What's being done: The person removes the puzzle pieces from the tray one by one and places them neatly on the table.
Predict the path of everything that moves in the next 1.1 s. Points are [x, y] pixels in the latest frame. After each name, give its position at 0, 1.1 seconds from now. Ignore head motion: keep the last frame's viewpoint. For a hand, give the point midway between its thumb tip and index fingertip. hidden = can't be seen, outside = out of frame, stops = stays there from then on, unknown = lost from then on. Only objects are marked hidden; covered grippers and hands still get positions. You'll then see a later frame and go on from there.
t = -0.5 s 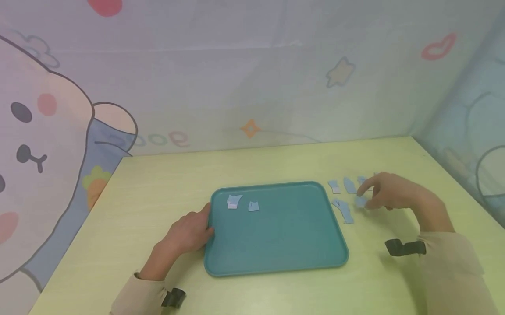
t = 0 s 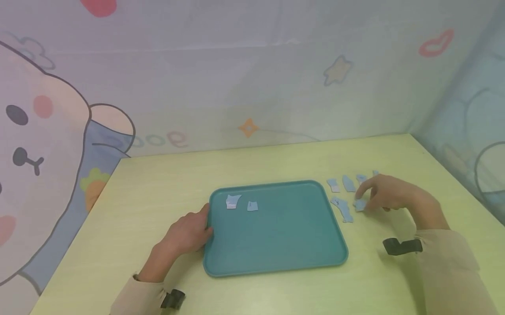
right hand: [352, 202] [324, 184]

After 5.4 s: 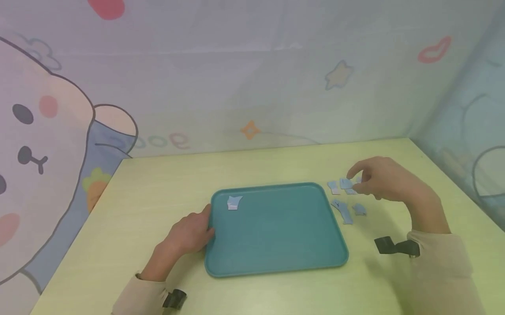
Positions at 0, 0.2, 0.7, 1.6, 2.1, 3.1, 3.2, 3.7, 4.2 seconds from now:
light blue square puzzle piece: [346, 184] [361, 186] [371, 193] [374, 205] stops
right hand: [342, 183] [355, 184] [366, 191] [369, 203] [363, 194] [282, 176] [271, 177] [242, 190] [237, 201]

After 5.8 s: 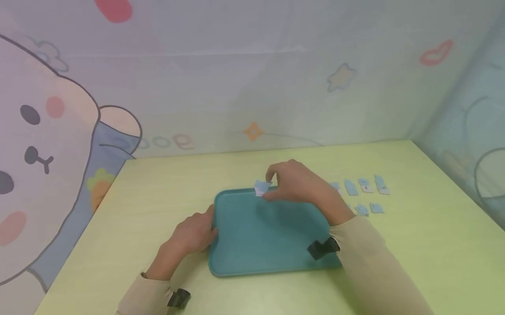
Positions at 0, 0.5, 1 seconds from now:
blue puzzle piece with white edge: [262, 188] [295, 191] [314, 189]
right hand: [264, 188] [294, 192] [312, 191]

